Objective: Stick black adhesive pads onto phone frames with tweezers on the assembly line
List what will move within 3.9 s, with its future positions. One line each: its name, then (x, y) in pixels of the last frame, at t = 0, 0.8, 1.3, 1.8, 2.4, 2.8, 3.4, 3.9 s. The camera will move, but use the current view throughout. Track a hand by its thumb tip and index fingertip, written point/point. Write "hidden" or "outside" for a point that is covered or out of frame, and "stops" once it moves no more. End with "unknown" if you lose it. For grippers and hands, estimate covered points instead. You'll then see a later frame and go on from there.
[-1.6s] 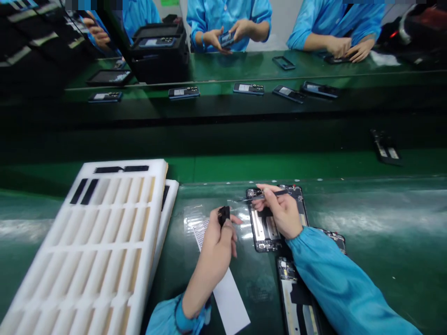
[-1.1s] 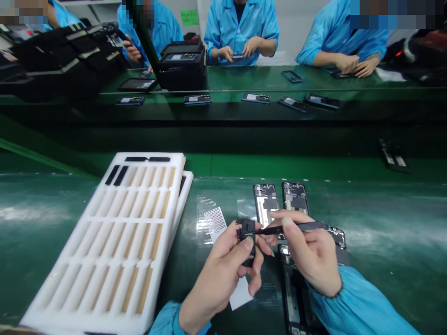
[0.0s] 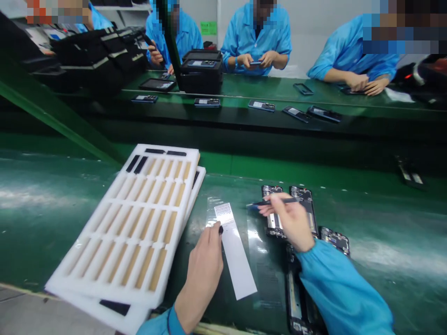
black tweezers: (274, 202) (250, 221) (242, 213) (297, 186) (287, 179) (286, 182) (289, 180) (289, 179)
first bunch of small black parts: (221, 230) (228, 245) (229, 245) (211, 228) hidden hidden hidden (273, 229)
left hand: (215, 239)/(218, 222) (211, 251)/(227, 231) (213, 253)/(227, 231) (213, 233)/(213, 217) (259, 229)/(272, 214) (275, 228)/(284, 226) (264, 235)/(286, 230) (263, 233)/(285, 228)
right hand: (272, 195)/(265, 200) (244, 219)/(240, 223) (238, 213)/(237, 221) (292, 184)/(282, 189) (283, 175)/(276, 186) (282, 179)/(275, 184) (284, 179)/(276, 179) (285, 178)/(277, 178)

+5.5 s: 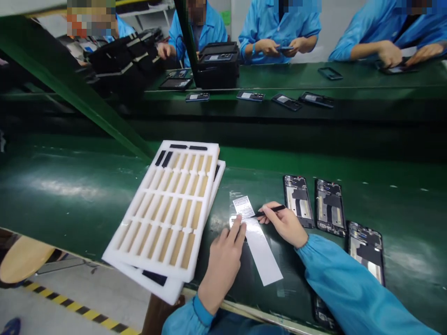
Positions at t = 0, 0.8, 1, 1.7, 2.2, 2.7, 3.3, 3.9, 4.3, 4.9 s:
black tweezers: (269, 211) (269, 245) (291, 252) (307, 266) hidden hidden (292, 211) (303, 185) (300, 186) (300, 187)
first bunch of small black parts: hidden hidden hidden (260, 255) (237, 239) (230, 223) (251, 233) hidden hidden hidden
black phone frame: (298, 200) (298, 200) (298, 200) (298, 200) (294, 187) (305, 172) (322, 151) stops
left hand: (226, 245)/(244, 224) (224, 271)/(243, 250) (233, 260)/(245, 240) (265, 255)/(274, 250) (242, 231)/(241, 226) (237, 221)/(235, 215) (234, 238)/(248, 222) (258, 206)/(273, 192) (258, 204)/(273, 190) (259, 203)/(272, 188)
right hand: (262, 207)/(259, 212) (263, 242)/(256, 241) (287, 244)/(271, 242) (299, 262)/(288, 247) (299, 207)/(293, 194) unknown

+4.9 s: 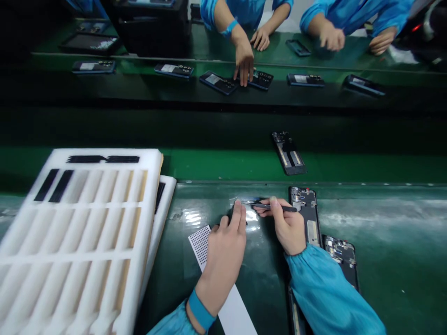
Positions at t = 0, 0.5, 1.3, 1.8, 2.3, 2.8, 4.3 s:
black tweezers: (274, 207) (271, 207) (304, 281) outside (319, 270) (240, 255) (238, 254)
first bunch of small black parts: hidden (232, 217) (238, 281) (239, 314) (210, 279) (216, 281) (214, 280)
left hand: (225, 233)/(241, 207) (230, 228)/(237, 210) (248, 295)/(260, 301) outside (208, 305)/(220, 272) (194, 294)/(212, 262) (190, 295)/(211, 263)
right hand: (271, 199)/(260, 202) (279, 203)/(264, 204) (301, 278)/(279, 266) (305, 319)/(279, 320) (314, 269)/(287, 259) (235, 253)/(229, 257) (233, 252)/(221, 241)

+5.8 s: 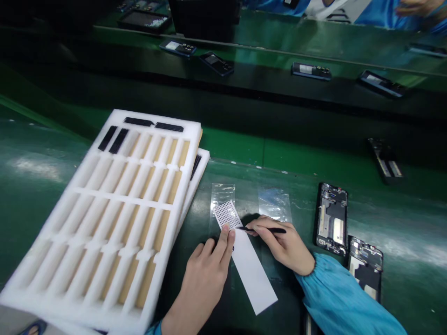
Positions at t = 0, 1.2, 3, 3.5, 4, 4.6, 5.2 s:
black tweezers: (264, 230) (367, 188) hidden (303, 278) (265, 276) (295, 281) (301, 291)
second bunch of small black parts: (119, 140) (119, 140) (119, 140) (121, 138) outside (223, 301) (241, 287)
black phone frame: (332, 219) (332, 219) hidden (397, 167) stops
right hand: (258, 229)/(247, 230) (369, 178)/(341, 180) unknown

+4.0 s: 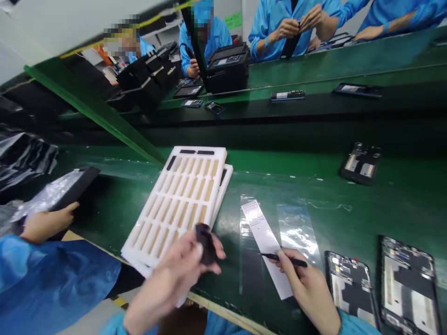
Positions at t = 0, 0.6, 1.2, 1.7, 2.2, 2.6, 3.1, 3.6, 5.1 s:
black tweezers: (285, 260) (306, 256) (310, 262) (315, 261) (315, 211) (315, 183) (316, 183) (345, 212) (284, 213)
second bunch of small black parts: (205, 244) (249, 273) (259, 251) (264, 248) (252, 220) (287, 210) (280, 200) (290, 212) (258, 246)
left hand: (203, 241)/(213, 235) (250, 276)/(257, 253) (259, 236)/(274, 251) (265, 231)/(276, 248) (262, 219)/(262, 216) (266, 206)/(282, 191) (276, 204)/(283, 191) (301, 222)/(311, 212) (239, 245)/(256, 227)
right hand: (281, 257)/(275, 255) (304, 250)/(285, 255) (309, 259)/(296, 243) (313, 257)/(299, 241) unknown

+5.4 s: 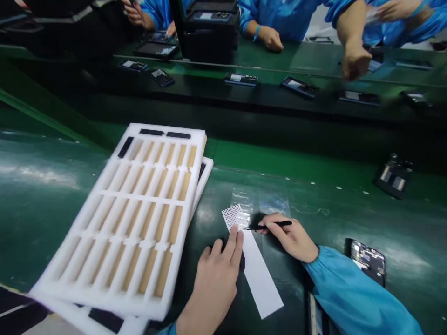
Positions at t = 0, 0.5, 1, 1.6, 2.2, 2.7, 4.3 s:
black tweezers: (270, 225) (267, 220) (257, 208) (368, 279) (364, 280) (363, 277) outside
second bunch of small black parts: (242, 262) (245, 263) (243, 259) (263, 305) outside outside (233, 310)
black phone frame: (318, 318) (318, 318) (318, 318) (318, 318) (318, 318) (318, 318) (318, 302)
left hand: (219, 264)/(240, 235) (224, 264)/(241, 235) (222, 260)/(241, 234) (274, 318)/(270, 301) outside/(284, 321) outside/(287, 322) (240, 299)/(241, 288)
right hand: (267, 222)/(261, 227) (260, 221)/(255, 227) (253, 205)/(245, 208) (366, 271)/(339, 256) (363, 273)/(342, 268) (364, 273)/(340, 269) (351, 327)/(346, 328)

